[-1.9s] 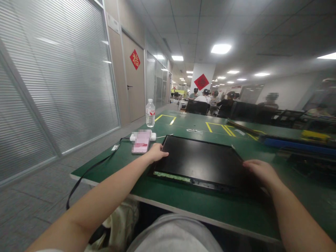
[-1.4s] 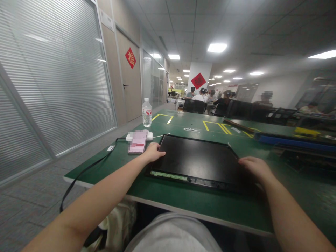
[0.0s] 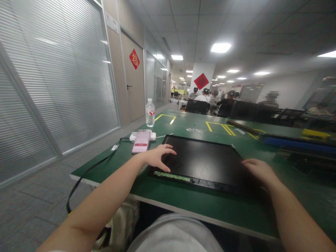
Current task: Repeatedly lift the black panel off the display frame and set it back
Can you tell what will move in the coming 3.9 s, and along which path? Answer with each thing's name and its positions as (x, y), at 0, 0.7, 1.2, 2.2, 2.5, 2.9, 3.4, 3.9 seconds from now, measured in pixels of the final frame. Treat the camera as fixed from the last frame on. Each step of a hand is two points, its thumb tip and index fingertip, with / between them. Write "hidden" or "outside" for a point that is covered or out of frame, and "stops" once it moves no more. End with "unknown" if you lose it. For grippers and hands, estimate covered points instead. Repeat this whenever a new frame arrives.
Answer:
left hand: (168, 173)/(176, 156) (170, 170)/(177, 156) (163, 152)/(167, 147) (164, 147)/(166, 139) (168, 145)/(165, 139) (169, 148)/(169, 141) (168, 149)/(169, 142) (171, 147)/(170, 139)

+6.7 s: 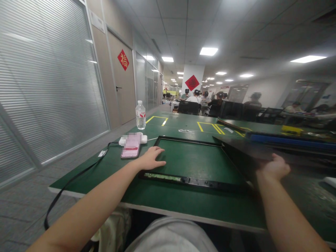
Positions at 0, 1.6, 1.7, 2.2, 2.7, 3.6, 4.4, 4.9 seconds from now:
black flat panel: hidden (242, 152) (241, 151) (241, 151) (240, 149) hidden (199, 147) (186, 148)
left hand: (165, 163)/(164, 152) (166, 164)/(165, 156) (165, 164)/(165, 155) (165, 162)/(163, 155) (164, 157)/(164, 153) (155, 135)/(160, 138) (155, 141)/(158, 135) (147, 140)/(151, 133)

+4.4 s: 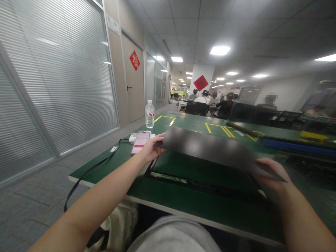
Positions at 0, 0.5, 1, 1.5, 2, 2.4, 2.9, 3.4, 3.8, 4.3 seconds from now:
black flat panel: (208, 148) (195, 149) (195, 150) (198, 153) (200, 156) stops
left hand: (164, 139)/(167, 134) (156, 139)/(160, 132) (157, 140)/(159, 133) (159, 146)/(160, 138) (165, 150)/(162, 143) (167, 151)/(163, 144) (166, 151)/(163, 143) (166, 151)/(163, 144) (167, 151)/(163, 144) (167, 152)/(168, 146)

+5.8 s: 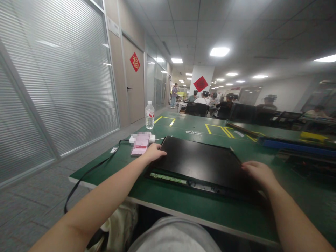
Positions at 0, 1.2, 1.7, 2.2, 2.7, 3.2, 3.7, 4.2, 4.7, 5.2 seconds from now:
left hand: (166, 154)/(165, 153) (165, 153)/(163, 155) (157, 153)/(163, 156) (157, 153)/(163, 154) (156, 153)/(162, 153) (157, 153)/(163, 154) (157, 153)/(162, 153) (162, 153)/(163, 153) (170, 167)/(172, 155) (168, 176)/(175, 163)

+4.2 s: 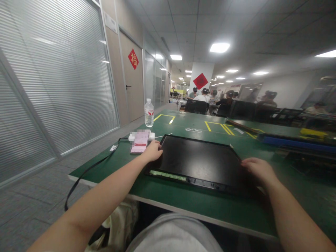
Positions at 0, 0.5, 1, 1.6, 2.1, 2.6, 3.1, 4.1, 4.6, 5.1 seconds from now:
left hand: (162, 151)/(163, 150) (170, 165)/(172, 152) (168, 173)/(175, 161) (168, 174)/(176, 160) (162, 151)/(165, 146) (159, 150)/(166, 147) (163, 147)/(166, 139) (170, 143)/(169, 141) (170, 143)/(168, 147) (171, 153)/(166, 150)

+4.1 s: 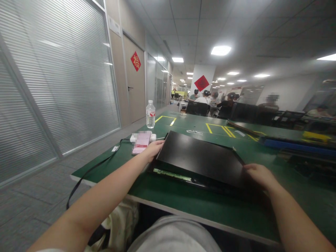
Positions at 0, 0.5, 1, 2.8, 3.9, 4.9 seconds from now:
black flat panel: (202, 157) (202, 160) (202, 162) (212, 148) (258, 152) (256, 155)
left hand: (171, 145)/(170, 143) (171, 144)/(169, 149) (172, 155)/(167, 152) (167, 136)/(167, 138) (172, 161)/(174, 156) (170, 159)/(170, 154)
right hand: (248, 172)/(242, 170) (247, 173)/(242, 170) (246, 171)/(242, 170) (257, 155)/(257, 153) (274, 160)/(281, 160) (269, 165)/(275, 163)

